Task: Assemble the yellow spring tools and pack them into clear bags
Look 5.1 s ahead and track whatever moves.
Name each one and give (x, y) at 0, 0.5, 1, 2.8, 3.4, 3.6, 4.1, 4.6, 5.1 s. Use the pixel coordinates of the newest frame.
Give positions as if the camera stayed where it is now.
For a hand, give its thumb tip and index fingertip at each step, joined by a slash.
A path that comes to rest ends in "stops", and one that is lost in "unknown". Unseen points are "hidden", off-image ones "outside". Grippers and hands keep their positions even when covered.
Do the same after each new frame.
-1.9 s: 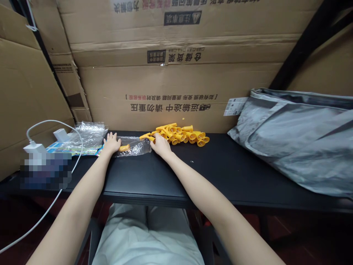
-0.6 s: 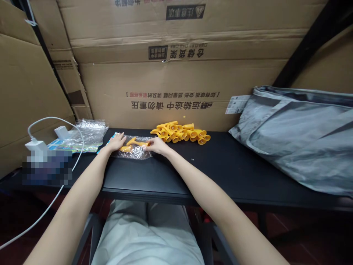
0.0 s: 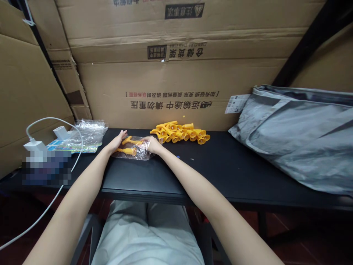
left hand: (122, 130)/(128, 130) (121, 130)/(130, 134) (125, 132)/(131, 136) (124, 135)/(124, 135) stops
right hand: (139, 147)/(139, 143) (140, 144)/(139, 144) (138, 156)/(133, 153) (159, 138)/(157, 135) (159, 139)/(157, 137) (160, 140)/(157, 138) (157, 135)/(154, 131) (154, 128)/(154, 120) (150, 136)/(147, 130)

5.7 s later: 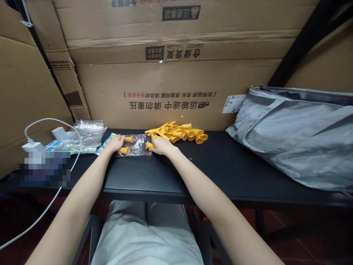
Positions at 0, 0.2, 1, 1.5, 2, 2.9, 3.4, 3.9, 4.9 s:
yellow plastic spring tool: (152, 146) (153, 146) (151, 147) (146, 142) (145, 141) (145, 142) (134, 138) (136, 139) (130, 138)
left hand: (123, 137)/(123, 136) (123, 137)/(124, 136) (127, 139)/(126, 140) (127, 138)/(127, 139) (130, 139)/(129, 142) (129, 139)/(129, 144) (124, 133)/(123, 129) (125, 133)/(125, 129) (121, 136)/(119, 132)
right hand: (150, 149)/(153, 147) (153, 150)/(154, 147) (147, 150)/(151, 147) (153, 144)/(152, 144) (152, 143)/(150, 143) (152, 143)/(151, 143) (144, 144)/(143, 140) (145, 145)/(142, 140) (155, 142)/(154, 137)

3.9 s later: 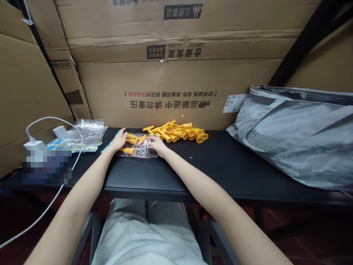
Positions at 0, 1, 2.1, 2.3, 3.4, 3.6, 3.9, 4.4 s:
yellow plastic spring tool: hidden (155, 137) (153, 129) (151, 138) (143, 143) (143, 143) (142, 143) (135, 146)
left hand: (126, 132)/(126, 128) (121, 135)/(120, 131) (122, 135)/(120, 131) (122, 135)/(120, 131) (128, 136)/(128, 132) (130, 135)/(128, 132) (132, 136)/(128, 131) (135, 139)/(128, 130)
right hand: (146, 144)/(143, 139) (155, 141)/(155, 136) (150, 132)/(148, 123) (147, 139)/(146, 133) (144, 145)/(143, 143) (143, 146)/(142, 143) (142, 147)/(141, 143) (140, 146)/(137, 144)

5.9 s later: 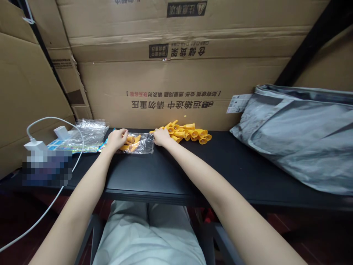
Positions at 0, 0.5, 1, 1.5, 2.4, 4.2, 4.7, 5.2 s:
yellow plastic spring tool: (158, 132) (157, 132) (166, 122) (152, 145) (137, 144) hidden hidden hidden
left hand: (126, 132)/(128, 132) (126, 131)/(127, 132) (127, 130)/(129, 130) (117, 130)/(115, 126) unknown
right hand: (155, 138)/(154, 136) (158, 133)/(156, 129) (160, 120)/(165, 115) (151, 148)/(146, 145) (137, 142)/(131, 140) (140, 144)/(143, 138) (138, 146)/(141, 142) (138, 145)/(142, 142)

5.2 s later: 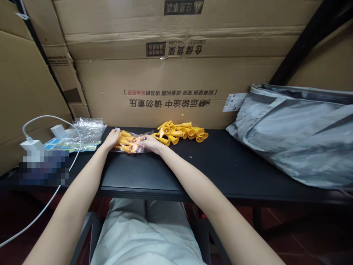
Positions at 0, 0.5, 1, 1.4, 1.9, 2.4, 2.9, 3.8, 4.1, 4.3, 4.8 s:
clear plastic bag with colorful header: (128, 142) (125, 140) (125, 141) (127, 141) (133, 147) (134, 151) stops
right hand: (136, 143)/(140, 140) (148, 134)/(150, 137) (138, 141)/(143, 148) (144, 139)/(146, 137) (148, 137)/(151, 135) (147, 137)/(151, 135) (147, 137)/(149, 135) (150, 138)/(150, 136) (153, 140)/(150, 139) stops

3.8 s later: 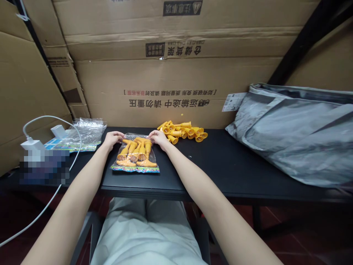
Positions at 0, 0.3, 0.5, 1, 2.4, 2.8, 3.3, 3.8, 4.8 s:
clear plastic bag with colorful header: (136, 154) (135, 153) (135, 153) (133, 153) (134, 153) (135, 154) (136, 156) (135, 157) (142, 131)
left hand: (124, 137)/(124, 136) (122, 138)/(125, 138) (120, 137)/(124, 139) (120, 139)/(124, 141) (128, 136)/(123, 137) (128, 132)/(126, 133) (131, 133)/(130, 134) (131, 132)/(130, 133) (115, 128)/(116, 124)
right hand: (150, 138)/(150, 136) (152, 139)/(150, 139) (153, 141)/(150, 141) (153, 141)/(150, 141) (152, 138)/(151, 140) (145, 133)/(151, 133) (140, 142)/(143, 142) (139, 142)/(139, 143) (153, 121)/(152, 120)

